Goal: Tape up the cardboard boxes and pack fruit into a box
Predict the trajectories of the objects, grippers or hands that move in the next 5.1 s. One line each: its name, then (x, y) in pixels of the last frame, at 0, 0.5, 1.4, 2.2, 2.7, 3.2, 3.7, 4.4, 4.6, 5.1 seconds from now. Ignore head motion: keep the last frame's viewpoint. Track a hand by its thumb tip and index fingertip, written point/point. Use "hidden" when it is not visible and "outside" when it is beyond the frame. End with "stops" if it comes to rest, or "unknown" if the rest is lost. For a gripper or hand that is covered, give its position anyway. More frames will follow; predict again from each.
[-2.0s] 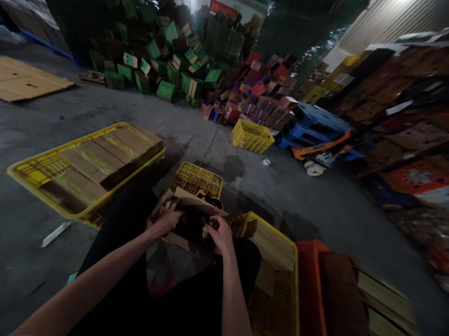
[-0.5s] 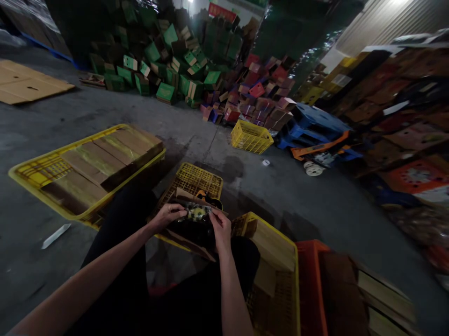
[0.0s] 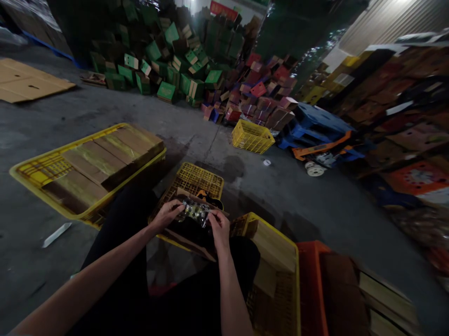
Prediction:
plastic-wrapped green fruit: (194, 212) (197, 212) (195, 210) (195, 215) (195, 218) (188, 210) (178, 208) hidden hidden hidden
left hand: (186, 206)/(184, 209) (187, 206)/(186, 209) (189, 219)/(194, 206) (189, 223)/(192, 202) (189, 217)/(192, 207) (185, 214)/(191, 209) (175, 216)/(183, 209) (189, 216)/(195, 206) (190, 217)/(192, 211) (186, 208)/(188, 210)
right hand: (209, 213)/(207, 212) (210, 213)/(208, 213) (208, 215)/(206, 212) (205, 218)/(206, 208) (204, 220)/(206, 205) (212, 220)/(206, 214) (210, 227)/(203, 222) (200, 219)/(200, 218) (198, 221)/(196, 217) (206, 215)/(204, 213)

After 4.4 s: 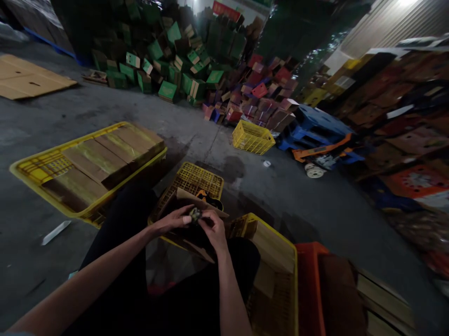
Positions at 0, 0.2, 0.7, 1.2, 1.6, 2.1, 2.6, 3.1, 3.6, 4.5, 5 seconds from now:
left hand: (189, 216)/(195, 205) (190, 217)/(192, 211) (186, 208)/(188, 210) (189, 217)/(192, 203) (187, 210)/(186, 209) (180, 197)/(188, 208) (188, 213)/(190, 205) (189, 215)/(192, 208) (189, 215)/(190, 214) stops
right hand: (200, 219)/(200, 218) (198, 221)/(196, 216) (206, 214)/(204, 212) (206, 215)/(202, 215) (199, 219)/(197, 217) (205, 216)/(201, 218) (211, 212)/(207, 206) (205, 216)/(204, 214) (206, 215)/(202, 212) (209, 213)/(206, 210) (205, 214)/(200, 214)

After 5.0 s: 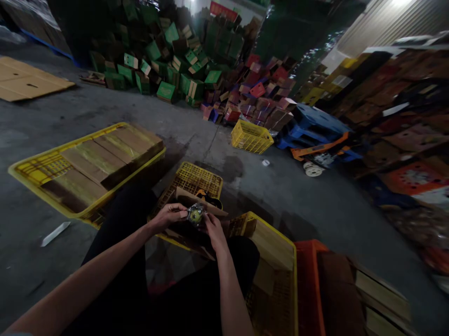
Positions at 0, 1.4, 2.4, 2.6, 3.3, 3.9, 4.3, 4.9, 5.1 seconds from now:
left hand: (188, 212)/(187, 213) (187, 219)/(192, 205) (179, 214)/(190, 207) (177, 220)/(187, 207) (183, 221)/(191, 216) (190, 229)/(197, 217) (190, 219)/(194, 218) (189, 219)/(187, 211) (188, 219)/(187, 212)
right hand: (204, 213)/(200, 213) (200, 216)/(198, 215) (210, 225)/(203, 221) (207, 231)/(203, 227) (210, 227)/(205, 227) (203, 218)/(201, 212) (199, 217)/(197, 211) (208, 211)/(204, 207) (209, 212)/(206, 209)

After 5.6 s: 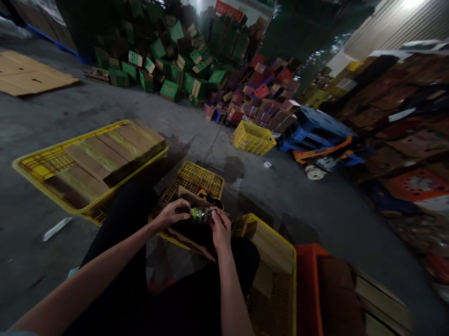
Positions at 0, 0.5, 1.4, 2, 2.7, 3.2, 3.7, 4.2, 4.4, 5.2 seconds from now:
plastic-wrapped green fruit: (199, 215) (196, 217) (192, 213) (192, 213) (194, 214) (195, 217) (195, 215) (197, 218) (198, 220) (184, 206)
left hand: (190, 216)/(190, 208) (188, 216)/(189, 206) (188, 210)/(191, 200) (189, 219)/(193, 198) (190, 215)/(191, 211) (191, 216)/(192, 215) (189, 216)/(189, 208) (191, 218)/(192, 212) (194, 222)/(197, 216) (183, 205)/(181, 191)
right hand: (214, 212)/(212, 209) (204, 216)/(208, 202) (198, 221)/(196, 217) (202, 216)/(201, 209) (204, 214)/(204, 205) (204, 215)/(202, 210) (203, 216)/(201, 215) (204, 215)/(202, 215) (207, 213)/(205, 215) (213, 214)/(210, 212)

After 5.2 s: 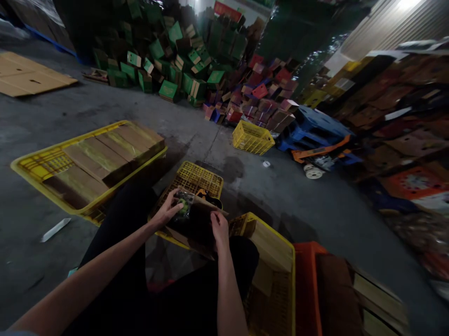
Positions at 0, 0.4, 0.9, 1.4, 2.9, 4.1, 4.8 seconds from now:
plastic-wrapped green fruit: hidden hidden hidden (195, 215) (198, 211) (197, 205) (195, 206)
left hand: (183, 204)/(180, 190) (182, 211)/(186, 203) (185, 212)/(191, 207) (191, 219)/(197, 209) (188, 207)/(191, 199) (187, 205)/(190, 206) (184, 202)/(184, 203)
right hand: (212, 213)/(209, 211) (200, 233)/(197, 218) (207, 224)/(200, 223) (207, 220)/(204, 214) (212, 210)/(210, 210) (210, 209)/(208, 210) (204, 212)/(205, 213)

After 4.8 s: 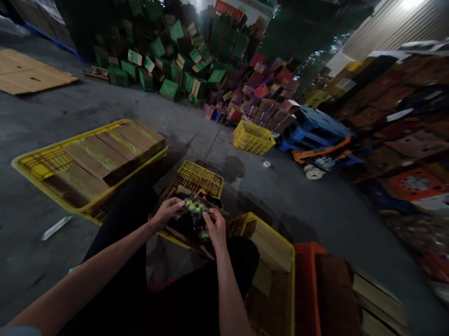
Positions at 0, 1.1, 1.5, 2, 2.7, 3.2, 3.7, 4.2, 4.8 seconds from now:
left hand: (185, 202)/(184, 203) (190, 214)/(194, 203) (190, 211)/(194, 205) (186, 202)/(190, 201) (190, 214)/(193, 202) (189, 211)/(191, 207) (185, 202)/(182, 208) (188, 209)/(188, 201) (190, 213)/(193, 208)
right hand: (205, 212)/(205, 212) (209, 211)/(207, 214) (209, 210)/(206, 212) (206, 212)/(203, 207) (211, 209)/(205, 209) (209, 211)/(204, 210) (198, 216)/(198, 212) (201, 214)/(197, 222) (199, 216)/(198, 206)

